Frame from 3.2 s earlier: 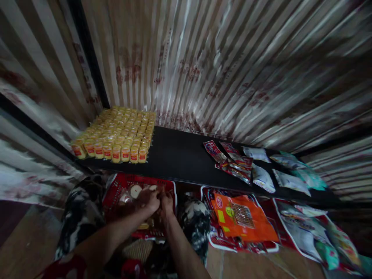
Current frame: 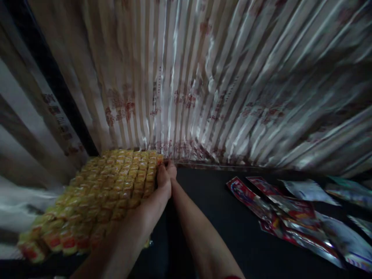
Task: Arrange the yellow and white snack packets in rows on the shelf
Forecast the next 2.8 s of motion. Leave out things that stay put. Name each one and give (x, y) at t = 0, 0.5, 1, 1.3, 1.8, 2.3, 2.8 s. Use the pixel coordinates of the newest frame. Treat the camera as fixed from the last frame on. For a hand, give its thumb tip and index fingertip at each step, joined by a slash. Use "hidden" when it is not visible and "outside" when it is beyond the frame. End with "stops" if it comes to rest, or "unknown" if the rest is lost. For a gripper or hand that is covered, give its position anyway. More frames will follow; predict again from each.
yellow snack packet with red label: hidden hidden hidden hidden hidden outside (184, 273)

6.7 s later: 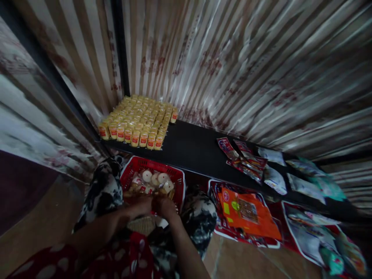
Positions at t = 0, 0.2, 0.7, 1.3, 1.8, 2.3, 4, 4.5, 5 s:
yellow snack packet with red label: hidden (156, 200) (167, 181) (177, 158) (180, 130) (176, 116) hidden hidden (174, 117)

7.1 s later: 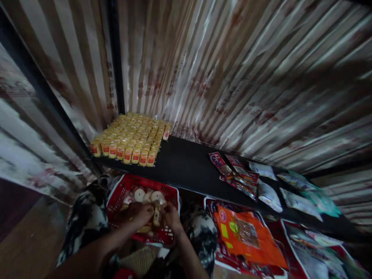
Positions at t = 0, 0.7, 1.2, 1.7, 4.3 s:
yellow snack packet with red label: (157, 215) (167, 186) (173, 185) (174, 175) (166, 136)
left hand: (154, 211)/(154, 215) (162, 194)/(163, 189) (165, 196)/(169, 184) (167, 175)/(165, 165) (176, 175)/(178, 169)
right hand: (159, 206)/(162, 209) (178, 190)/(177, 186) (176, 185)/(176, 183) (179, 175)/(179, 172) (175, 173)/(174, 166)

